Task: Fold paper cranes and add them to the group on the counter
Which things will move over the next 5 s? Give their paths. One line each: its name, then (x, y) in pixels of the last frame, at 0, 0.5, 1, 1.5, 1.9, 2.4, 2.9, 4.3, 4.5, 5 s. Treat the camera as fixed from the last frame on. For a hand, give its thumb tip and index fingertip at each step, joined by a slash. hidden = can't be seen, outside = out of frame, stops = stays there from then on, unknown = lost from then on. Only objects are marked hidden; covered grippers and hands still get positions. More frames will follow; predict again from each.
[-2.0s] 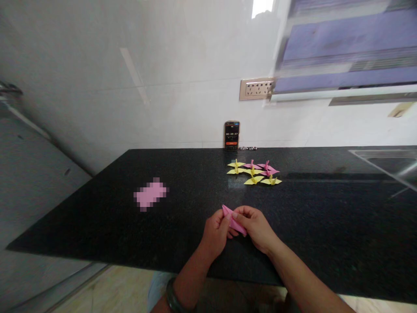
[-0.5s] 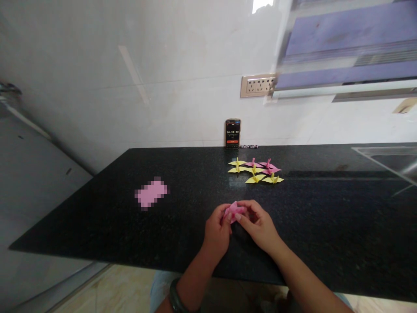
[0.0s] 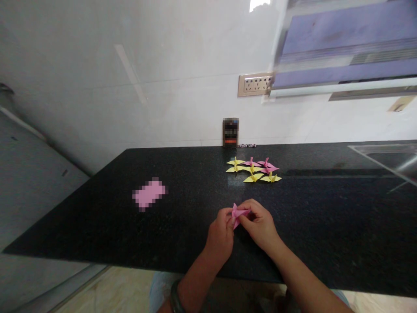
pink origami paper, partly folded: (237, 215) (237, 215) (232, 214) (232, 220) (232, 220) (233, 222) (233, 221) (232, 215) (232, 215) (233, 223)
left hand: (234, 218)/(235, 211) (234, 220)/(237, 213) (229, 212)/(230, 206) (229, 211)/(234, 215) (230, 212)/(234, 217) (232, 213)/(236, 216) (233, 214)/(236, 219) (233, 220)/(236, 227) stops
right hand: (242, 214)/(238, 213) (241, 214)/(235, 214) (239, 212)/(234, 204) (235, 214)/(231, 211) (237, 212)/(230, 211) (237, 212)/(230, 211) (237, 214)/(231, 215) (242, 211)/(237, 211) (242, 211)/(237, 211) (237, 211)/(232, 211)

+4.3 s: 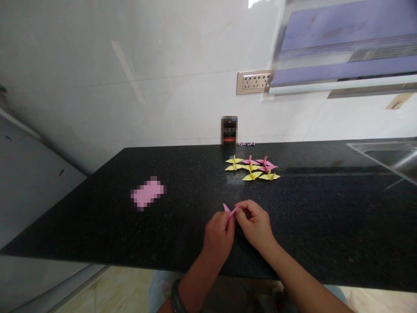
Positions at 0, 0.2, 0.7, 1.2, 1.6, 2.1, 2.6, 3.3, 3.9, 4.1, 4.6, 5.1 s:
pink origami paper, partly folded: (230, 213) (230, 213) (232, 222) (232, 222) (229, 215) (229, 214) (230, 212) (232, 216) (231, 224) stops
left hand: (232, 218)/(234, 225) (232, 219)/(235, 225) (232, 216)/(234, 223) (233, 217)/(234, 223) (231, 215)/(231, 221) (232, 218)/(235, 219) (231, 215)/(235, 216) (231, 217)/(236, 216) (230, 212)/(233, 221) stops

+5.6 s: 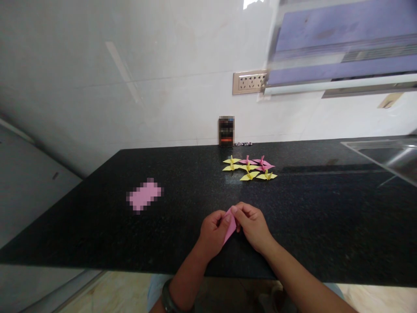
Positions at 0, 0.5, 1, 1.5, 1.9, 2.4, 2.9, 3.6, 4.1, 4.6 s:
pink origami paper, partly folded: (230, 225) (230, 224) (229, 227) (231, 230) (230, 222) (236, 238) (234, 237) (227, 234) (227, 235) (232, 214)
left hand: (230, 217)/(231, 226) (229, 215)/(232, 221) (230, 216)/(231, 222) (231, 218)/(233, 229) (224, 212)/(227, 210) (227, 217)/(229, 220) (227, 217)/(230, 221) (224, 215)/(227, 221) (224, 213)/(227, 220) (232, 218)/(230, 206)
right hand: (234, 209)/(233, 218) (232, 210)/(231, 213) (229, 215)/(229, 216) (232, 210)/(232, 221) (232, 213)/(231, 220) (229, 220)/(237, 232) (231, 214)/(233, 224) (230, 214)/(232, 223) (229, 215)/(230, 221) (241, 205)/(239, 209)

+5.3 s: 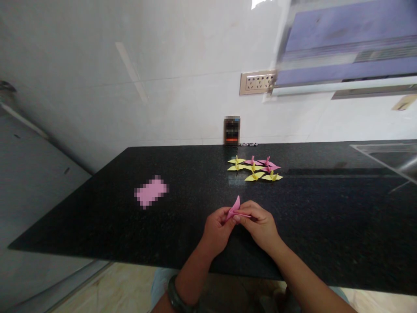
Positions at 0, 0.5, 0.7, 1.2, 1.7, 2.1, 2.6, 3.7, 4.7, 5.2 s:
pink origami paper, partly folded: (235, 210) (235, 208) (235, 210) (238, 214) (235, 215) (236, 214) (235, 216) (240, 214) (238, 246) (237, 246)
left hand: (238, 218)/(239, 212) (235, 215)/(239, 216) (232, 214)/(235, 218) (236, 217)/(238, 224) (236, 216)/(238, 219) (233, 212)/(234, 218) (226, 210)/(226, 207) (233, 215)/(231, 226) (236, 261)/(242, 260) (233, 257)/(241, 259)
right hand: (237, 217)/(235, 215) (239, 212)/(236, 213) (237, 213)/(234, 216) (236, 212)/(235, 217) (242, 205)/(240, 222) (244, 205)/(245, 220) (240, 210)/(240, 217) (242, 208)/(243, 214) (250, 260)/(241, 258) (245, 253)/(242, 257)

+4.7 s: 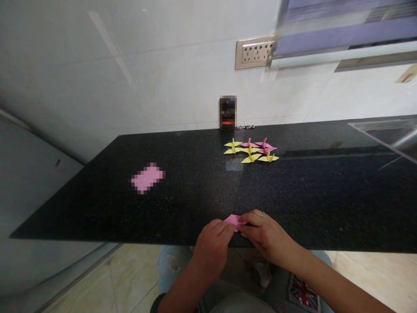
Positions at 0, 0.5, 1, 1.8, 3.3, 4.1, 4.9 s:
left hand: (232, 234)/(238, 233) (229, 231)/(236, 233) (230, 227)/(234, 234) (229, 226)/(234, 232) (239, 238)/(235, 229) (235, 237)/(239, 236) (233, 232)/(236, 236)
right hand: (245, 232)/(237, 232) (240, 228)/(238, 231) (240, 227)/(238, 229) (240, 236)/(235, 230) (249, 248)/(244, 234) (246, 237)/(235, 232) (243, 234)/(236, 235)

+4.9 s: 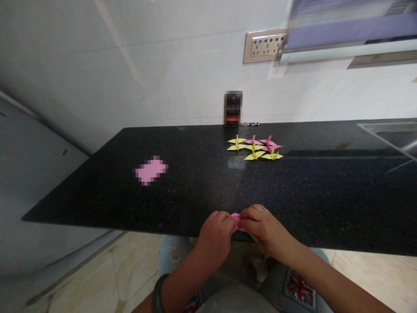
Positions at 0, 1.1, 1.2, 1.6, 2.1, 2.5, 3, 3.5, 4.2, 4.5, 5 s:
pink origami paper, partly folded: (237, 219) (237, 220) (237, 220) (239, 220) (236, 220) (236, 220) (236, 220) (236, 233) (234, 224) stops
left hand: (234, 225)/(237, 230) (236, 223)/(237, 231) (236, 223)/(237, 230) (234, 226)/(237, 230) (234, 238)/(239, 225) (235, 240)/(237, 227) (238, 244)/(237, 227) (233, 247)/(237, 244) (229, 218)/(230, 220) (236, 233)/(240, 234) (232, 231)/(237, 232)
right hand: (244, 228)/(237, 228) (244, 222)/(242, 228) (243, 223)/(242, 227) (247, 236)/(238, 227) (246, 235)/(236, 227) (246, 234)/(236, 226) (247, 233)/(239, 228) (250, 246)/(241, 232) (244, 228)/(238, 227) stops

